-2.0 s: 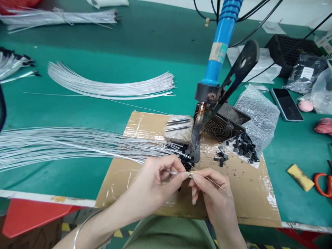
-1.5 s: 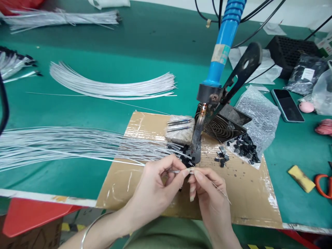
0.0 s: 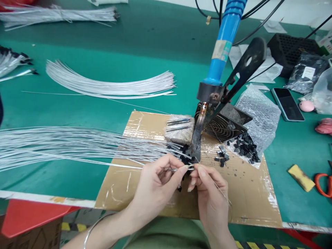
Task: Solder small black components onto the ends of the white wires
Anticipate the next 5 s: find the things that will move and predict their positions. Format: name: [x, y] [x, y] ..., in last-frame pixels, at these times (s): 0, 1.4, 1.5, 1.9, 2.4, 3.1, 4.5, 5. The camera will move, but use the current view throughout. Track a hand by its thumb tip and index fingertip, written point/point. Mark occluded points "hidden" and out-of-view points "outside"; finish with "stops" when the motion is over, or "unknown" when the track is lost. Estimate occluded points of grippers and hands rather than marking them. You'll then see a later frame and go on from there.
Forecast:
white wire pair: [99, 163] [100, 159] [101, 159] [101, 160] [105, 165] [95, 187] [97, 161] [106, 159]
thin solder wire: [215, 185] [214, 181] [214, 181] [215, 184] [215, 187] hidden [240, 184] [224, 185]
small black component: hidden hidden hidden hidden hidden hidden [214, 171] [197, 169]
left hand: [187, 166]/[184, 175] [184, 170]/[184, 181] [184, 170]/[184, 182] [186, 169]/[184, 178] [185, 168]/[185, 176] [187, 172]/[182, 174] [179, 163]/[180, 170] [181, 164]/[183, 170]
right hand: [199, 167]/[194, 168] [193, 173]/[189, 178] [193, 174]/[189, 179] [196, 172]/[190, 174] [196, 170]/[190, 171] [225, 165]/[223, 169] [214, 166]/[214, 169] [197, 163]/[197, 167]

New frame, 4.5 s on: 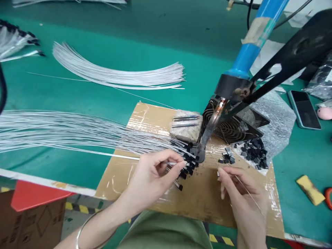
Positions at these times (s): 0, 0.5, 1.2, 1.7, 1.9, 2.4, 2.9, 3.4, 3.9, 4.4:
white wire pair: [99, 153] [107, 151] [110, 149] [109, 149] [110, 149] [107, 149] [106, 148] [106, 145] [106, 142] [104, 141]
thin solder wire: [247, 192] [230, 191] [223, 193] [222, 191] [223, 191] [224, 192] [218, 182] [219, 193] [222, 190] [223, 189]
small black component: [218, 174] [201, 171] [194, 169] [193, 168] [193, 168] [192, 168] [193, 163] [194, 157] [195, 154] [196, 153]
left hand: [183, 162]/[183, 169] [185, 163]/[187, 170] [191, 169]/[189, 177] [190, 167]/[188, 176] [190, 167]/[188, 175] [190, 165]/[187, 174] [191, 161]/[189, 169] [192, 156]/[189, 163] [193, 152]/[190, 158] [192, 151]/[191, 157]
right hand: [219, 168]/[218, 171] [202, 164]/[201, 168] [195, 167]/[194, 169] [196, 167]/[192, 170] [196, 166]/[193, 169] [206, 165]/[197, 161] [220, 171]/[215, 188] [206, 172]/[207, 184] [207, 167]/[210, 180] [210, 167]/[211, 181]

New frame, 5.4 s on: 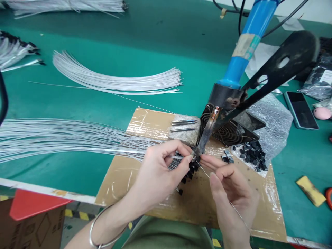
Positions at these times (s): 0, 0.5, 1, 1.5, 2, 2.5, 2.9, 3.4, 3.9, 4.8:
thin solder wire: [223, 194] [222, 195] [222, 197] [222, 199] [220, 199] [221, 202] stops
left hand: [190, 156]/[191, 161] [189, 157]/[191, 163] [190, 157]/[192, 164] [188, 158]/[190, 165] [189, 157]/[192, 166] [188, 159]/[190, 167] stops
right hand: [210, 171]/[210, 185] [208, 173]/[209, 186] [208, 172]/[208, 185] [207, 172]/[208, 186] [206, 172]/[206, 185] [206, 175]/[206, 188] [204, 175]/[204, 184] [203, 175]/[203, 184] [202, 174]/[203, 183] [201, 176]/[202, 182]

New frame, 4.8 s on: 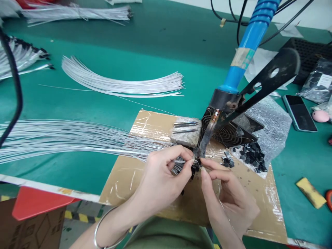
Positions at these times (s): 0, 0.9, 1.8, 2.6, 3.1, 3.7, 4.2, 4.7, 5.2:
white wire pair: hidden hidden hidden [110, 94] [84, 92] [73, 123] [87, 151] [101, 155] [104, 158]
thin solder wire: [220, 202] [223, 198] [270, 197] [266, 193] [264, 192] [224, 216] [220, 208] [213, 203] [227, 189]
left hand: [189, 160]/[191, 168] [182, 158]/[187, 164] [145, 93]/[148, 96] [151, 94]/[150, 85] [136, 84]/[135, 87] [135, 160]/[124, 169] [150, 170]/[143, 181] [175, 186]/[178, 181] [194, 179]/[188, 187]
right hand: [202, 175]/[203, 181] [211, 173]/[211, 183] [251, 166]/[253, 173] [249, 167]/[251, 173] [245, 170]/[249, 174] [228, 185]/[218, 189] [193, 182]/[195, 196] [195, 184]/[196, 202] [235, 175]/[204, 176]

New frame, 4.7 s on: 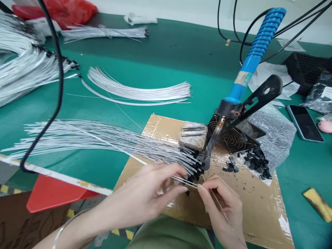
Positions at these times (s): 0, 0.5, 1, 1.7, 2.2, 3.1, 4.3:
white wire pair: [122, 151] [125, 153] [125, 155] [124, 153] [125, 157] stops
thin solder wire: [218, 202] [231, 189] [225, 200] [223, 195] [226, 198] [224, 197] [228, 200]
left hand: [182, 184]/[185, 181] [200, 179]/[194, 187] [203, 179]/[194, 188] [199, 178]/[193, 189] [198, 177]/[195, 187] [198, 176]/[195, 186] [194, 176]/[195, 187]
right hand: [201, 184]/[202, 201] [239, 177]/[209, 177] [206, 181]/[198, 181] [204, 182]/[198, 185] [207, 179]/[200, 182] [203, 180]/[199, 179] [207, 180]/[201, 182]

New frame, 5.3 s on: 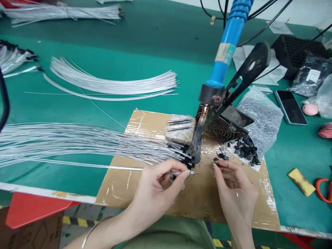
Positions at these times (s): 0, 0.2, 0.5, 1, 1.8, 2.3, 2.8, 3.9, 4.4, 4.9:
white wire pair: [99, 166] [99, 166] [99, 164] [101, 162] [101, 156] [102, 151] [102, 149] stops
thin solder wire: [238, 196] [242, 199] [230, 193] [223, 194] [216, 189] [215, 183] [215, 181] [215, 182] [216, 184] [216, 186]
small black component: [216, 164] [214, 167] [201, 173] [191, 173] [190, 163] [190, 157] stops
left hand: [184, 171]/[187, 177] [184, 170]/[187, 176] [182, 169]/[184, 175] [188, 171]/[187, 179] [187, 162]/[185, 169] [187, 155]/[186, 161] [186, 153]/[186, 158] stops
right hand: [214, 164]/[216, 164] [212, 167]/[215, 167] [202, 170]/[201, 169] [195, 172]/[193, 171] [212, 172]/[209, 187] [204, 168]/[205, 180] [204, 164]/[205, 177] [204, 164]/[205, 177] [204, 165]/[205, 177] [201, 166]/[203, 177]

